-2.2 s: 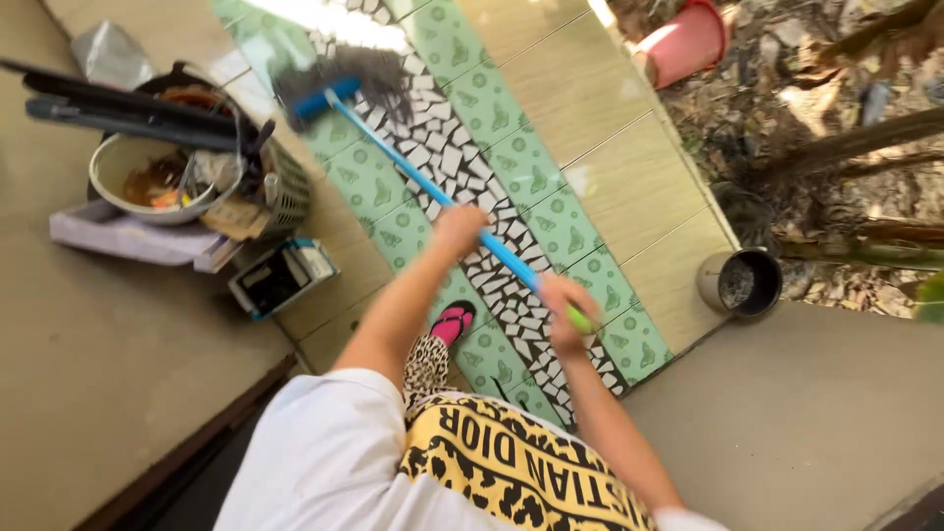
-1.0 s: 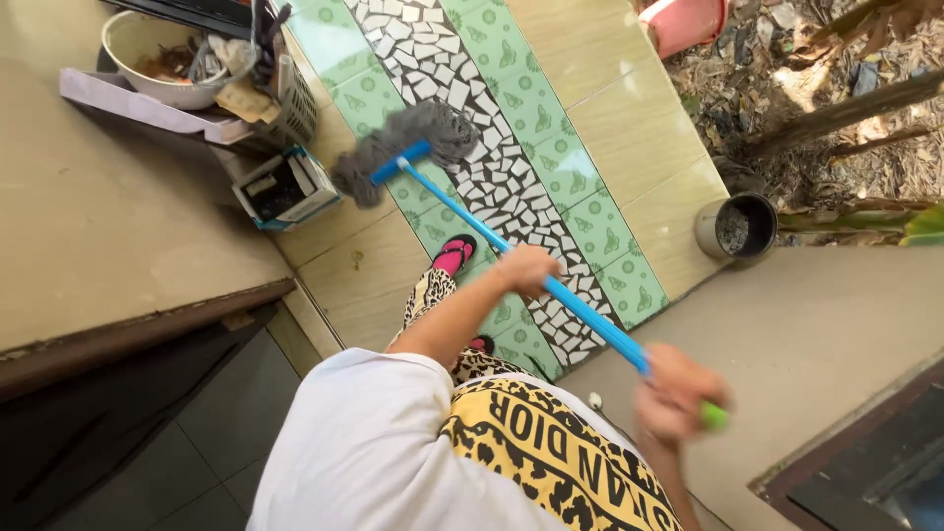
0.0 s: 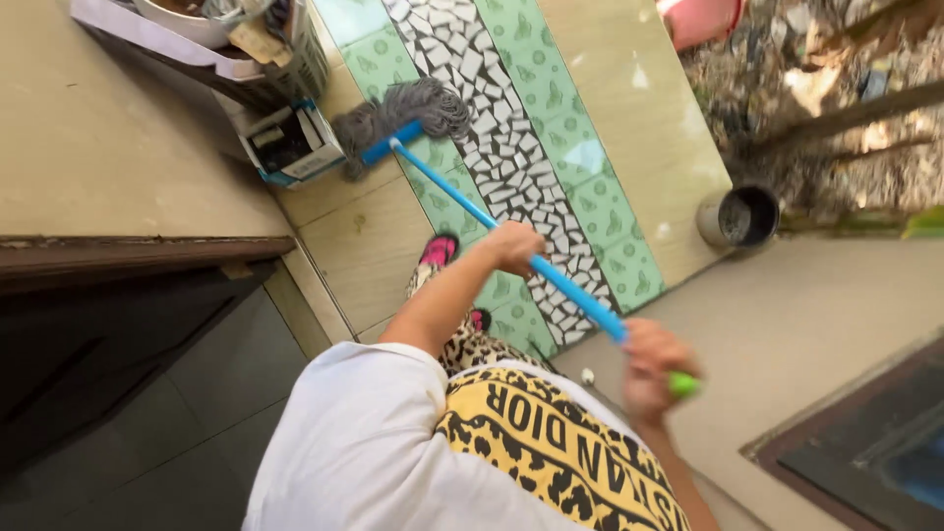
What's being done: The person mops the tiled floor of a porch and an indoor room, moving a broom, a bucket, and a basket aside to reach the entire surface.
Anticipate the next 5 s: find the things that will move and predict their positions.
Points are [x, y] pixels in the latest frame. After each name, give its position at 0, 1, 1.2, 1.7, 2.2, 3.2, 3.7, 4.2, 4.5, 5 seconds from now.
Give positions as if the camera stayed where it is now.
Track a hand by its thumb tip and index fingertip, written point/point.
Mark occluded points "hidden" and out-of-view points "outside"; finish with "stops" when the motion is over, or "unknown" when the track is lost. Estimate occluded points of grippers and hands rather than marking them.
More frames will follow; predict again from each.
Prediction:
blue-handled mop with gray string head: [463, 202] [435, 174] [410, 141] [462, 229] [412, 134] [429, 185] [478, 296] [409, 285] [475, 295] [389, 283]
left hand: [527, 271]/[526, 265] [489, 242]/[496, 236] [450, 200]/[454, 193] [552, 287]/[536, 282] [459, 209]/[463, 196] [490, 247]/[488, 237] [572, 349]/[557, 344] [506, 319]/[502, 318] [571, 346]/[563, 342] [483, 298]/[472, 300]
right hand: [648, 357]/[647, 368] [553, 337]/[555, 345] [475, 315]/[491, 318] [642, 414]/[646, 421] [483, 298]/[494, 314] [554, 339]/[547, 349] [796, 483]/[781, 497] [671, 418]/[671, 437] [768, 523]/outside [634, 402]/[630, 418]

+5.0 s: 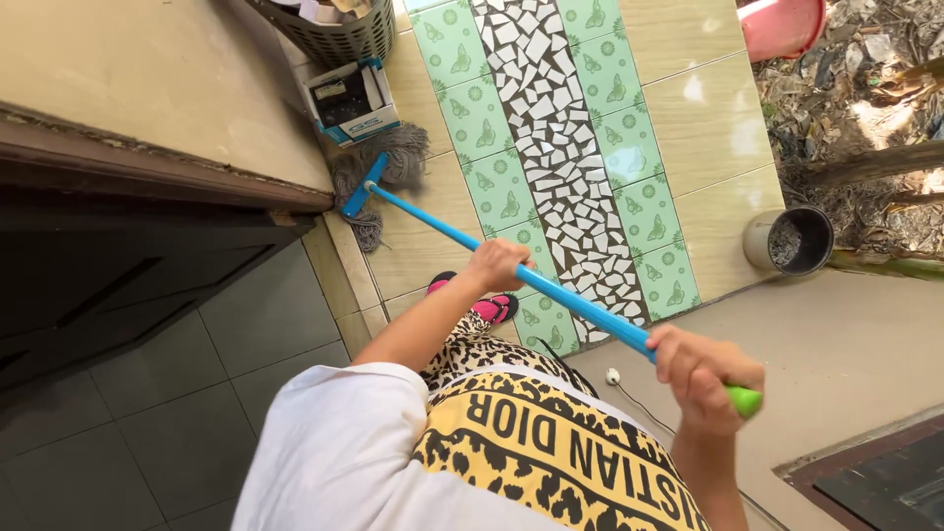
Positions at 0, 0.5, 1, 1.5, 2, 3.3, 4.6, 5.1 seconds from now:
blue-handled mop with gray string head: [454, 233] [573, 272] [551, 169] outside [549, 42] [562, 252] [520, 225] [660, 225]
left hand: [535, 268]/[523, 269] [642, 353]/[633, 348] [586, 245]/[590, 239] [542, 124]/[551, 88] [611, 158]/[604, 152] [649, 273]/[637, 274] [583, 246]/[574, 248] [688, 270]/[676, 263]
right hand: [717, 378]/[702, 397] outside [769, 394]/[738, 407] [576, 132]/[577, 140] [777, 183]/[765, 182] outside/[940, 359] [800, 321]/[778, 320] outside

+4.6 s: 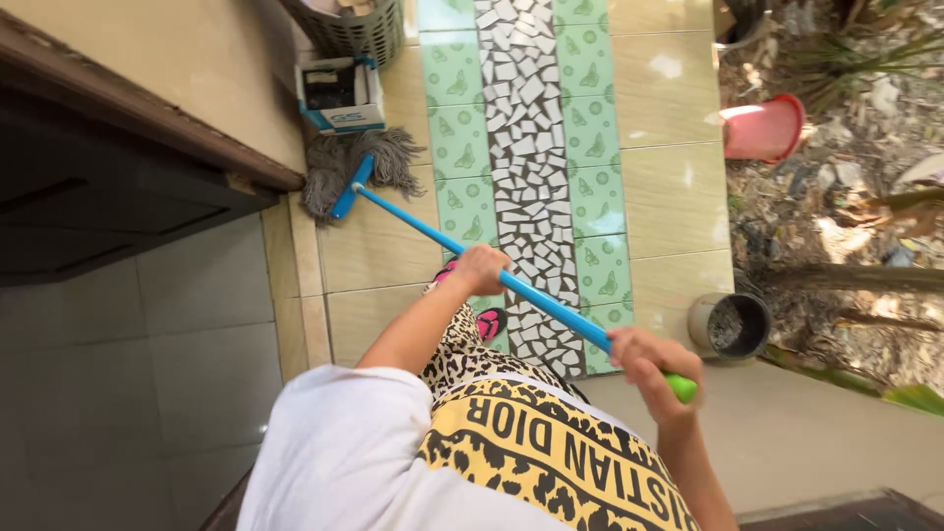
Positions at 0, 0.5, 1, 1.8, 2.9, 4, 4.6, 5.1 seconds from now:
blue-handled mop with gray string head: [438, 237] [559, 262] [537, 169] outside outside outside outside outside
left hand: [509, 279]/[500, 279] [596, 321]/[587, 311] [548, 230]/[558, 221] [527, 107]/[525, 97] outside outside outside outside
right hand: [646, 366]/[632, 365] [774, 479]/[750, 478] [632, 317]/[622, 328] [534, 99]/[557, 107] outside outside outside outside

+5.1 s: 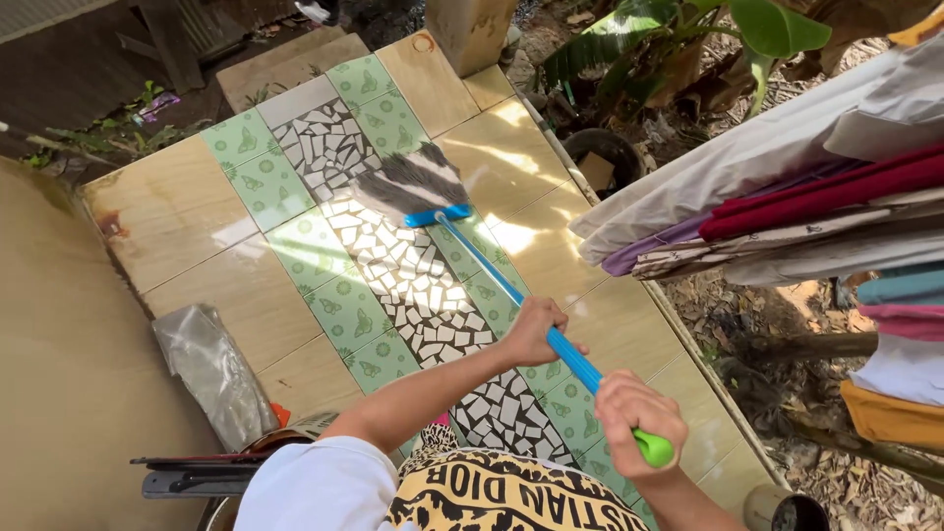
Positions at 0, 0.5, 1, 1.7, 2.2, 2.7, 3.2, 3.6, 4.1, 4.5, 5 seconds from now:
blue-handled mop with gray string head: [501, 280] [534, 266] outside outside outside outside outside outside outside outside outside
left hand: [577, 355]/[545, 340] [535, 342]/[532, 321] outside outside outside outside outside outside outside outside outside
right hand: [600, 400]/[613, 426] [526, 406]/[543, 419] outside outside outside outside outside outside outside outside outside

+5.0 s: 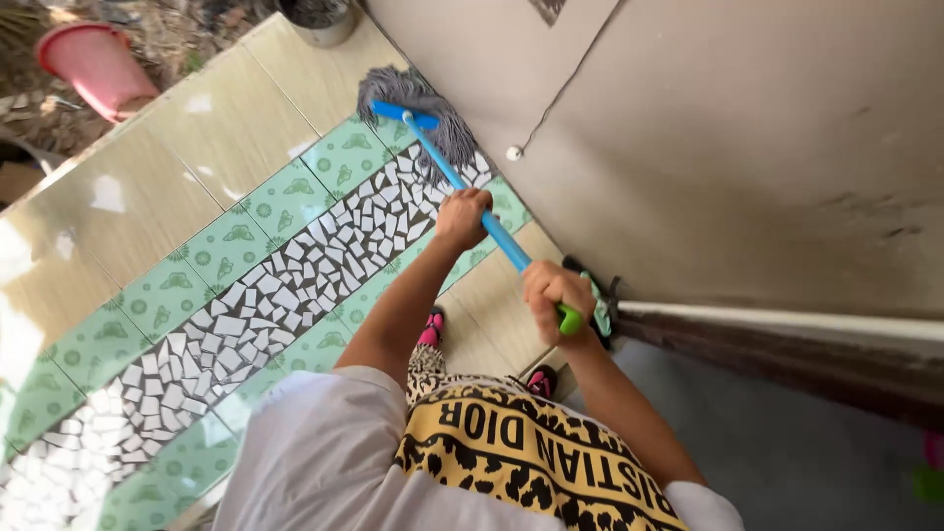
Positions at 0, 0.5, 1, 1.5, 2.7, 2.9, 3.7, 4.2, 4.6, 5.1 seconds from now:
blue-handled mop with gray string head: [448, 171] [548, 304] [400, 395] [372, 470] [601, 458] [736, 480] [566, 345] [608, 350] [555, 285] [648, 365]
left hand: [494, 222]/[487, 213] [640, 333]/[632, 321] [478, 352]/[465, 341] [477, 413]/[461, 408] [680, 389]/[665, 381] [791, 410]/[775, 403] [573, 346]/[544, 331] [624, 320]/[599, 298] [592, 340]/[572, 319] [679, 348]/[660, 327]
right hand: [539, 299]/[553, 310] [842, 405]/[827, 404] [578, 373]/[562, 373] [553, 495]/[552, 496] [882, 520]/[891, 519] outside [617, 378]/[626, 378] [712, 402]/[725, 406] [607, 322]/[617, 326] [779, 465]/[795, 465]

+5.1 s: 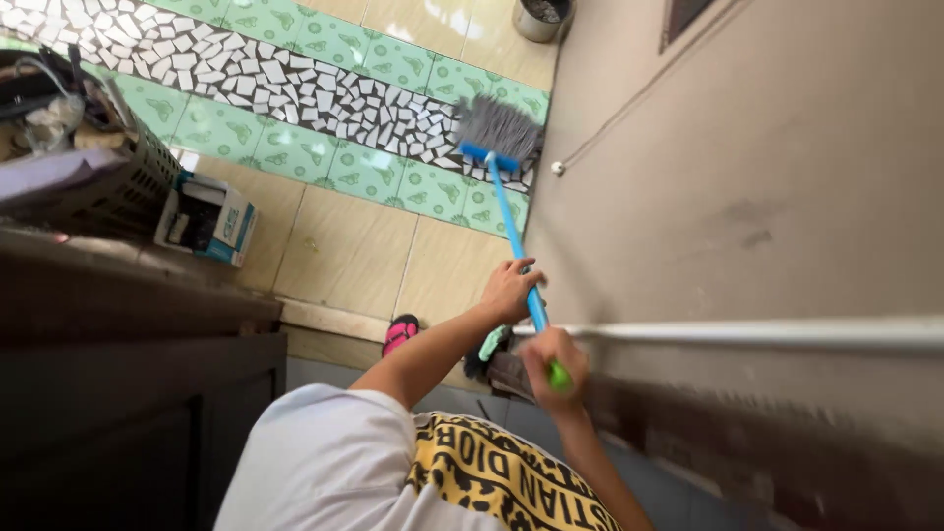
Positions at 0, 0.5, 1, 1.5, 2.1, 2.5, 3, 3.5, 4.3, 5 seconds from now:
blue-handled mop with gray string head: [513, 236] [464, 460] [357, 525] outside outside outside outside outside outside outside
left hand: [536, 303]/[539, 272] [527, 459]/[523, 454] [433, 479]/[414, 473] outside outside outside outside outside outside outside
right hand: [530, 340]/[540, 354] outside outside outside outside outside outside outside outside outside

